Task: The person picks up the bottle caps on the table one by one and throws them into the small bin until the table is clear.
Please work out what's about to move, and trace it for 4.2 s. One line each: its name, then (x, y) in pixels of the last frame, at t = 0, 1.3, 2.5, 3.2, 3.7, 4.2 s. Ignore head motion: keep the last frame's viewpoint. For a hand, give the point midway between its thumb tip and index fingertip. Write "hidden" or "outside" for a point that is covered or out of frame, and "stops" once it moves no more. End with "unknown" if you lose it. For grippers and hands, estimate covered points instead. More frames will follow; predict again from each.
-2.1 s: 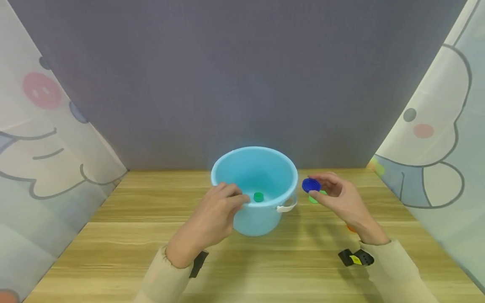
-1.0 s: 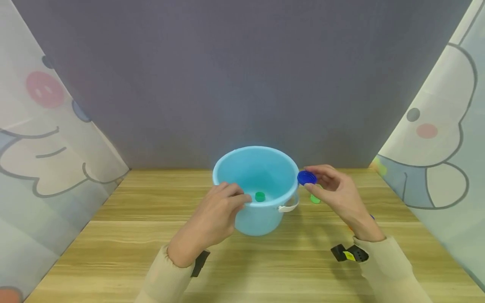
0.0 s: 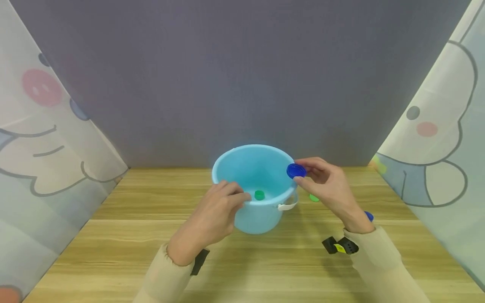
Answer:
dark blue bottle cap: (296, 171) (279, 166) hidden (248, 193) stops
right hand: (298, 174) (280, 168) (277, 164) (291, 166) (301, 167) (309, 169)

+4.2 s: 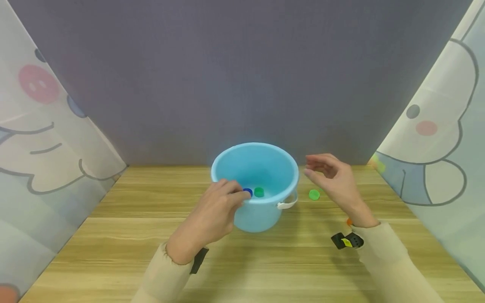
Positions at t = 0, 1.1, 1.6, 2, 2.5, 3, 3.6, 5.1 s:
right hand: (309, 168) (315, 172) (315, 177) (314, 183) (315, 190) (316, 194) (317, 199) (313, 194)

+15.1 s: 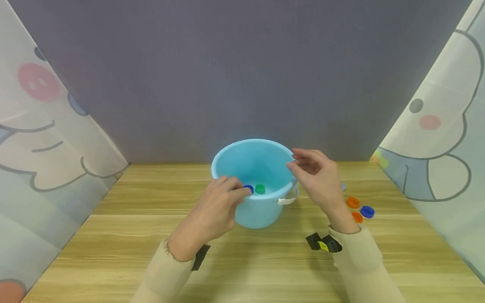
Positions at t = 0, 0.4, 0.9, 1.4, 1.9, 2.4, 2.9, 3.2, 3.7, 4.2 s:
right hand: (293, 160) (295, 160) (296, 162) (299, 161) (304, 161) (312, 162) (316, 161) stops

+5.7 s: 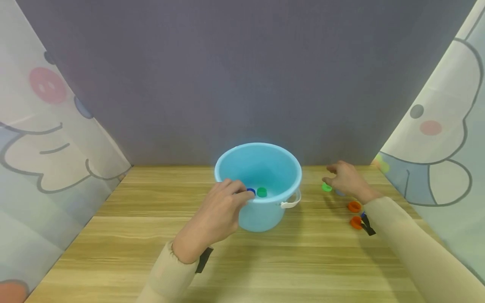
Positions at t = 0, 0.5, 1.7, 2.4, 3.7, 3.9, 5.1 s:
right hand: (329, 176) (330, 180) (332, 187) (331, 191) (330, 180) (329, 180) unknown

